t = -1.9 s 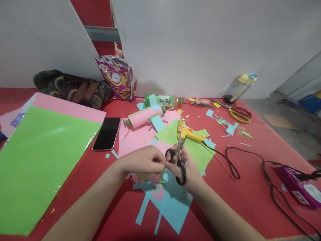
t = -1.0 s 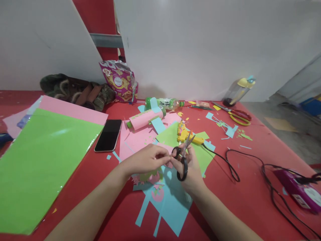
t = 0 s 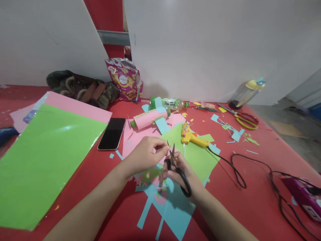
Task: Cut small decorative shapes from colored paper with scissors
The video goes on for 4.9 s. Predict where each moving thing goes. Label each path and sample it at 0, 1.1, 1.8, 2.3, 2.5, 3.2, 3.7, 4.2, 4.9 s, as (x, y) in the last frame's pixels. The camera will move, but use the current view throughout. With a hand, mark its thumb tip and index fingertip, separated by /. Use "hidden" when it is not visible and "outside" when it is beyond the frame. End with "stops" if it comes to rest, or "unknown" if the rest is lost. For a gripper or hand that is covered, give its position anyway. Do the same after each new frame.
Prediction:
left hand: (167, 148)/(166, 157) (170, 148)/(170, 158) (169, 149)/(168, 158) (168, 148)/(163, 159) (167, 149)/(160, 159) (167, 151)/(160, 161) (166, 151)/(160, 161) (167, 151)/(164, 161) (168, 152)/(165, 162)

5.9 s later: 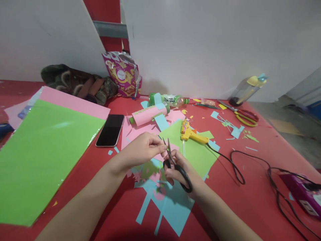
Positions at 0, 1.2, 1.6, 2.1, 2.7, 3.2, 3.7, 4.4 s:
black-handled scissors: (172, 161) (176, 160) stops
small green paper cutout: (167, 147) (172, 145) stops
left hand: (168, 148)/(165, 158) (171, 145)/(170, 156) (172, 144)/(172, 156) (173, 144)/(172, 157) (173, 145)/(171, 158) (172, 147)/(171, 160) stops
right hand: (164, 170)/(167, 160) (168, 166)/(171, 158) (170, 164)/(173, 157) (172, 165)/(174, 158) (166, 167)/(173, 158) (166, 167)/(173, 159) stops

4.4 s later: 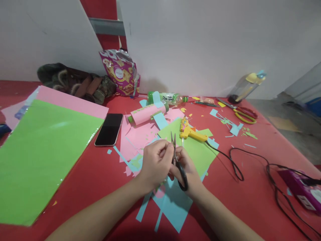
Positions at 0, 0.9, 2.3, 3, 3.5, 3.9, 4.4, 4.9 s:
small green paper cutout: (173, 144) (171, 143) (168, 159) (163, 161) (165, 162) (165, 162) (162, 162) (161, 163)
left hand: (171, 144)/(169, 158) (169, 143)/(169, 155) (166, 158)/(165, 166) (163, 159)/(161, 166) (165, 160)/(161, 168) (164, 160)/(162, 167) (160, 161)/(159, 166) (159, 160)/(159, 166)
right hand: (163, 167)/(172, 158) (163, 163)/(172, 157) (168, 159)/(176, 148) (164, 163)/(170, 150) (165, 163)/(171, 151) (165, 163)/(171, 150) (163, 163)/(170, 151) (161, 162)/(169, 151)

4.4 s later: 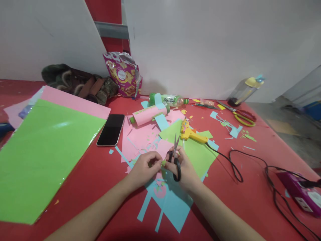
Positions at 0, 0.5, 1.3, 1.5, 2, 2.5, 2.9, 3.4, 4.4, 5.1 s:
black-handled scissors: (175, 156) (174, 157) (175, 155) (175, 156) (174, 155) (179, 152) (180, 153) (180, 155) (183, 153) (181, 154)
small green paper cutout: (164, 163) (162, 163) hidden hidden hidden hidden hidden hidden hidden (171, 157)
pink paper piece: (165, 147) (165, 147) (165, 147) (165, 147) (165, 147) (160, 152) (161, 148) (163, 144) (172, 137) (169, 141)
left hand: (161, 161)/(161, 166) (160, 160)/(160, 167) (144, 153)/(144, 157) (134, 163)/(133, 167) (133, 173)/(130, 176) (152, 157)/(153, 150) (153, 154)/(151, 152) (154, 141)/(154, 144) (168, 153)/(166, 158) (170, 158)/(170, 164)
right hand: (165, 163)/(171, 152) (163, 163)/(170, 152) (166, 161)/(173, 152) (165, 161)/(172, 152) (165, 161)/(171, 152) (168, 157)/(176, 149) (168, 158)/(176, 150) (169, 160)/(176, 150) (173, 155)/(182, 147) (174, 155)/(179, 147)

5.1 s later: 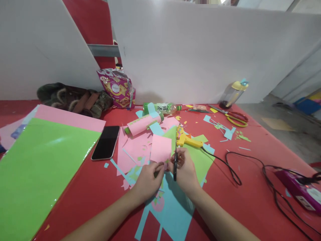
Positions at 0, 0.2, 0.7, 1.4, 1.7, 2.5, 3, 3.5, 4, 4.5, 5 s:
black-handled scissors: (176, 161) (173, 163) (170, 164) (173, 163) (173, 162) (164, 170) (164, 171) (164, 170) (163, 170) (161, 172) (161, 173)
small green paper cutout: (166, 165) (167, 163) (165, 165) (162, 162) (155, 154) (156, 155) (155, 155) (156, 154) (155, 154) (152, 155) (150, 155)
pink paper piece: (161, 149) (161, 150) (162, 150) (160, 148) (152, 142) (155, 140) (152, 139) (154, 139) (156, 138) (157, 141) (160, 145)
left hand: (165, 166)/(166, 172) (164, 167)/(165, 174) (163, 168)/(162, 178) (162, 161)/(162, 169) (156, 153)/(157, 160) (157, 153)/(157, 162) (156, 153)/(153, 163) (157, 152)/(154, 163) (155, 153)/(153, 161) (150, 154)/(148, 164) (149, 154)/(146, 162)
right hand: (169, 163)/(174, 154) (170, 165)/(172, 155) (172, 168)/(169, 157) (168, 163)/(172, 155) (163, 163)/(170, 157) (154, 175)/(159, 167) (154, 174)/(160, 168) (153, 173)/(160, 168) (153, 174)/(160, 168) (151, 179)/(159, 172) (149, 183)/(158, 173)

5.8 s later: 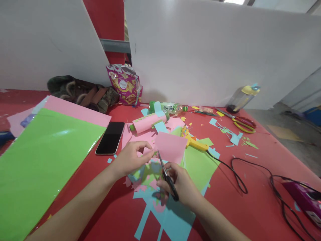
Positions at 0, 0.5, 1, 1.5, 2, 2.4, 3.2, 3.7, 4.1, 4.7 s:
black-handled scissors: (165, 174) (166, 177) (168, 177) (171, 176) (169, 177) (169, 178) (171, 171) (176, 168) (184, 160) (184, 160)
small green paper cutout: (155, 153) (154, 154) (153, 157) (153, 158) (157, 163) (157, 165) (156, 165) (161, 166) (164, 167) (169, 167)
pink paper piece: (171, 148) (168, 150) (160, 153) (159, 151) (169, 152) (169, 155) (163, 179) (167, 180) (170, 174) (171, 177)
left hand: (155, 152)/(153, 156) (154, 152)/(151, 158) (154, 156)/(149, 160) (153, 156)/(149, 159) (159, 161)/(154, 164) (157, 164)/(156, 166) (158, 164)/(152, 168) (164, 176)/(160, 182) (163, 159)/(160, 167) (169, 166)/(165, 177)
right hand: (154, 183)/(164, 174) (160, 181)/(165, 176) (166, 179)/(167, 181) (171, 178)/(169, 181) (167, 186)/(167, 181) (164, 188)/(169, 181) (162, 177)/(169, 172) (160, 178)/(171, 162) (170, 163)/(181, 156) (171, 163)/(182, 156)

